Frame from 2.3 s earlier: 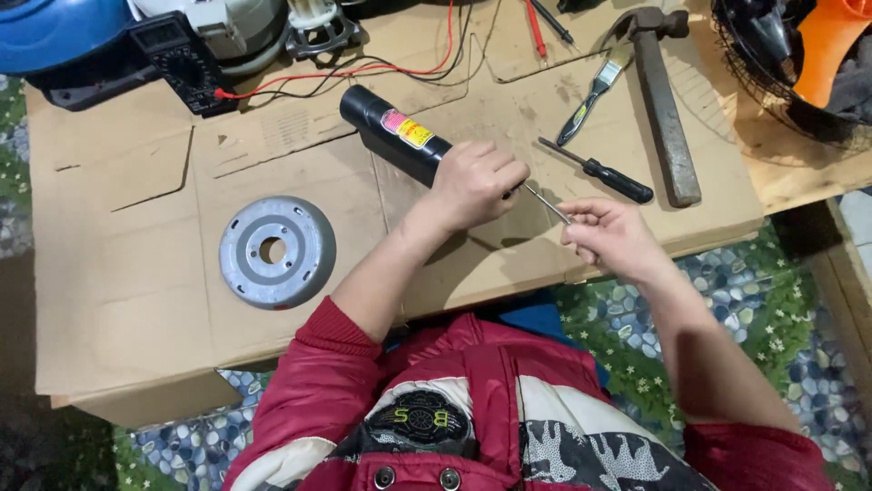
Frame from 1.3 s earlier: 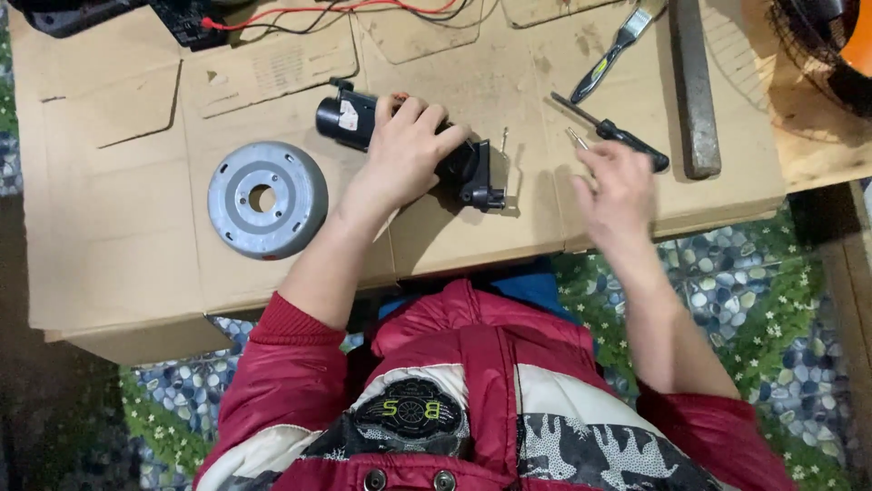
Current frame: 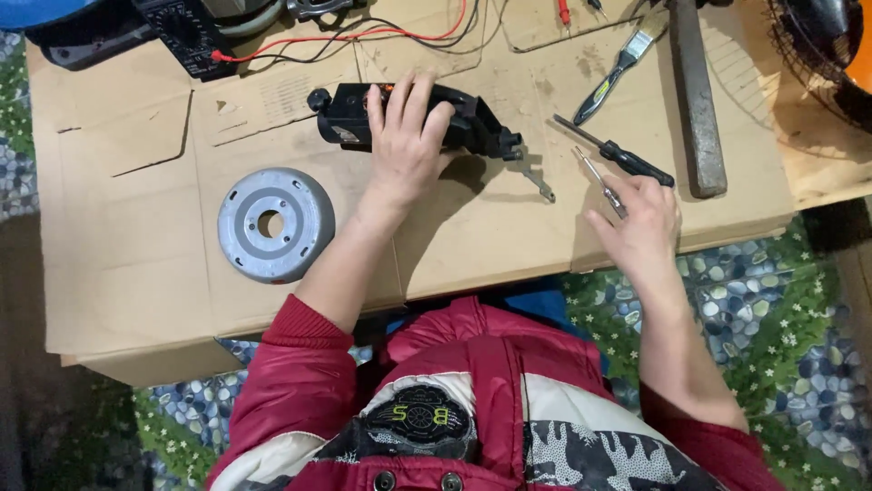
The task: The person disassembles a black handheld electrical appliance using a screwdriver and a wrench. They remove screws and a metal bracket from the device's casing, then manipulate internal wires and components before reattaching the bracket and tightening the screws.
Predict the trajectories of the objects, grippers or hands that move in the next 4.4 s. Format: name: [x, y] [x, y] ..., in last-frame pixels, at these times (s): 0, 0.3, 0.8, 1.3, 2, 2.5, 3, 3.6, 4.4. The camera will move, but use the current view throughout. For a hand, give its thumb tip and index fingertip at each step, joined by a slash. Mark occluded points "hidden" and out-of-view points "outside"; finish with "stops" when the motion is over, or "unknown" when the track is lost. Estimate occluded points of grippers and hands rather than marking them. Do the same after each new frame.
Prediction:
black plastic fan neck housing with metal link: [409, 120] [402, 152] [420, 107] [419, 109] [364, 48] [348, 77] [367, 88] [387, 86] [411, 97]
small clear-handled screwdriver: [604, 187] [595, 197] [594, 195] [595, 192] [604, 162] [468, 66] [466, 77] [519, 81] [579, 115]
left hand: [450, 136]/[445, 110] [452, 168]/[444, 121] [447, 113]/[443, 98] [503, 134]/[526, 94] [406, 5]/outside [370, 74]/[369, 17] [401, 68]/[401, 41] [459, 66]/[439, 32] [527, 91]/[503, 47]
right hand: [594, 217]/[606, 179] [593, 216]/[595, 195] [597, 210]/[598, 193] [599, 204]/[600, 189] [618, 187]/[609, 166] [506, 93]/[470, 48] [510, 107]/[474, 68] [563, 102]/[534, 66] [616, 140]/[597, 100]

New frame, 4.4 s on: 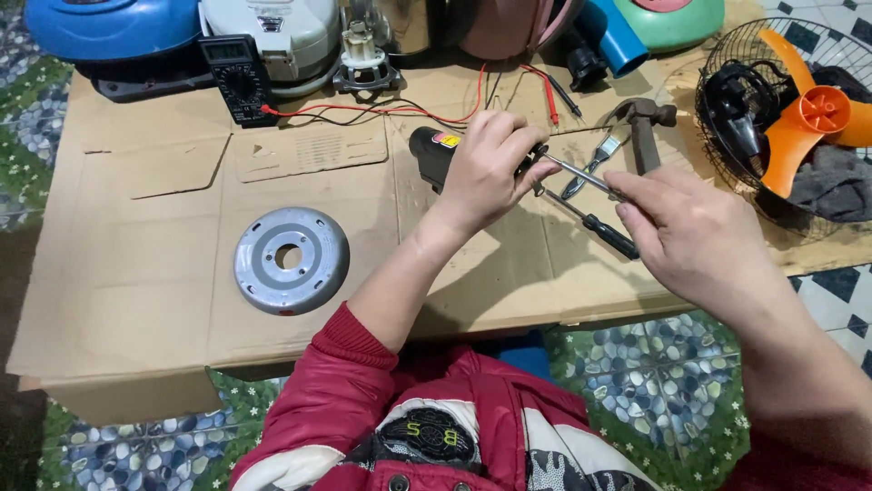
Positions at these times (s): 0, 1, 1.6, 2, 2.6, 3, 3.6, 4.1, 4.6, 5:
black plastic fan neck housing with metal link: [470, 158] [486, 169] [507, 176] [495, 172] [477, 166] [460, 163] [452, 167] [465, 169] [460, 162] [445, 163]
small clear-handled screwdriver: [599, 184] [623, 206] [623, 244] [609, 243] [589, 216] [566, 191] [556, 187] [581, 201] [574, 193] [542, 202]
left hand: [559, 165]/[545, 133] [588, 188]/[572, 158] [586, 210]/[587, 195] [571, 216]/[578, 197] [548, 190]/[556, 168] [516, 177]/[521, 144] [496, 180]/[501, 145] [529, 183]/[540, 174] [520, 168]/[528, 161] [497, 152]/[488, 143]
right hand: [626, 204]/[613, 175] [644, 234]/[625, 203] [641, 262]/[612, 237] [627, 259]/[599, 233] [611, 227]/[584, 201] [590, 202]/[559, 176] [584, 202]/[544, 178] [613, 219]/[587, 195] [597, 213]/[581, 185] [566, 218]/[537, 182]

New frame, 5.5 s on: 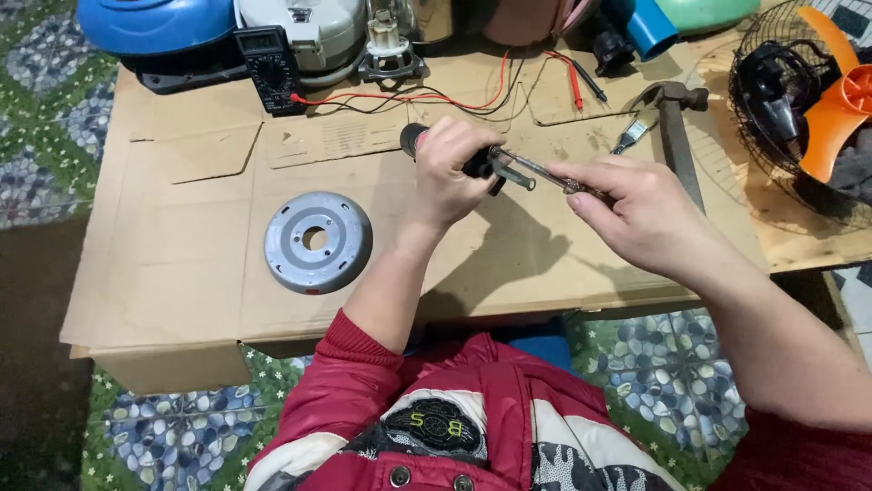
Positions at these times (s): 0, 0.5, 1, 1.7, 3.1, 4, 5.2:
small clear-handled screwdriver: [556, 179] [556, 190] [561, 201] [569, 207] [535, 170] [542, 176] [527, 170]
left hand: [508, 153]/[506, 138] [501, 153]/[509, 139] [504, 149]/[514, 155] [503, 158]/[526, 165] [496, 153]/[487, 139] [493, 157]/[500, 151] [480, 140]/[475, 138]
right hand: [579, 199]/[552, 172] [581, 205]/[550, 176] [586, 212]/[553, 183] [590, 215]/[559, 192] [563, 192]/[541, 167] [571, 205]/[549, 177] [551, 191]/[526, 170]

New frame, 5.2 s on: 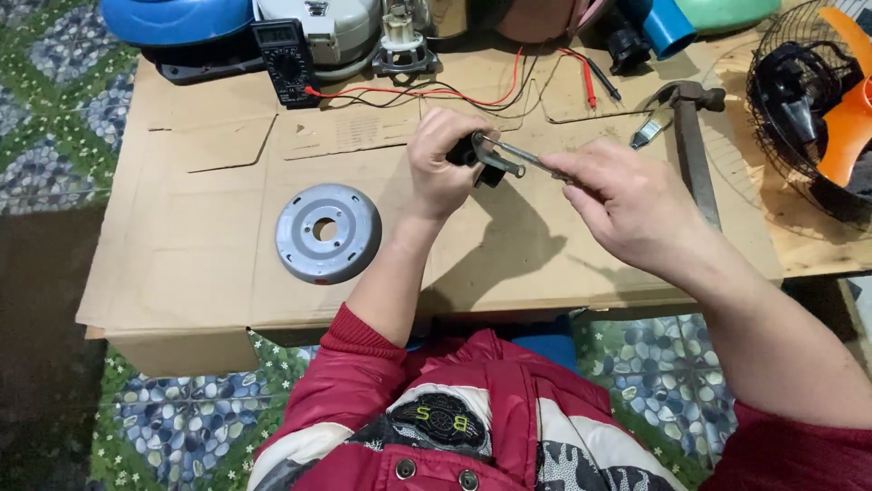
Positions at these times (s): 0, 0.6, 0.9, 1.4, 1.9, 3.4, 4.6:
black plastic fan neck housing with metal link: [463, 153] [473, 154] [474, 151] [390, 127] [416, 157] [435, 136] [427, 149]
small clear-handled screwdriver: [545, 165] [548, 167] [552, 169] [609, 213] [588, 222] [569, 225] [582, 241]
left hand: [498, 134]/[494, 131] [506, 160]/[508, 145] [509, 159]/[512, 149] [470, 141]/[473, 140] [495, 155]/[495, 155] [450, 169]/[444, 117] [453, 178]/[437, 126]
right hand: [569, 187]/[545, 165] [592, 202]/[560, 167] [599, 184]/[566, 150] [635, 233]/[622, 208] [597, 237]/[592, 217] [564, 236]/[569, 215] [584, 259]/[587, 239]

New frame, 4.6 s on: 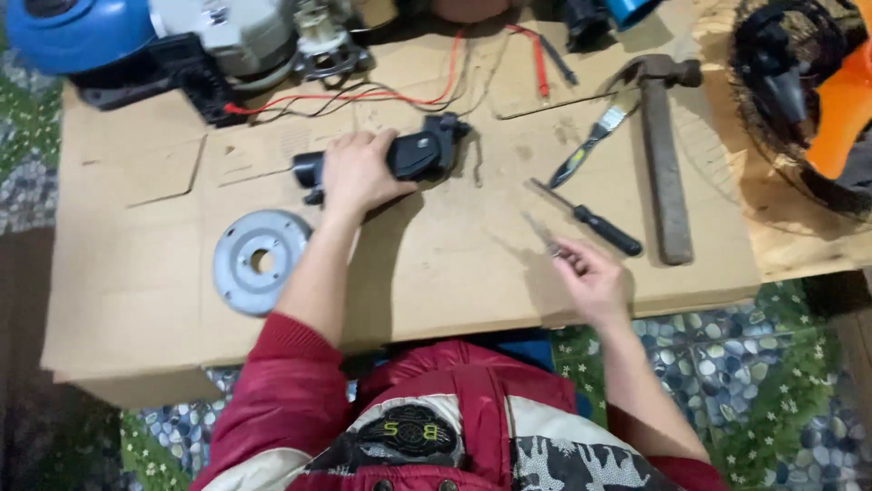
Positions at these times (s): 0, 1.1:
right hand: [557, 263]/[558, 242] [562, 247]/[565, 223]

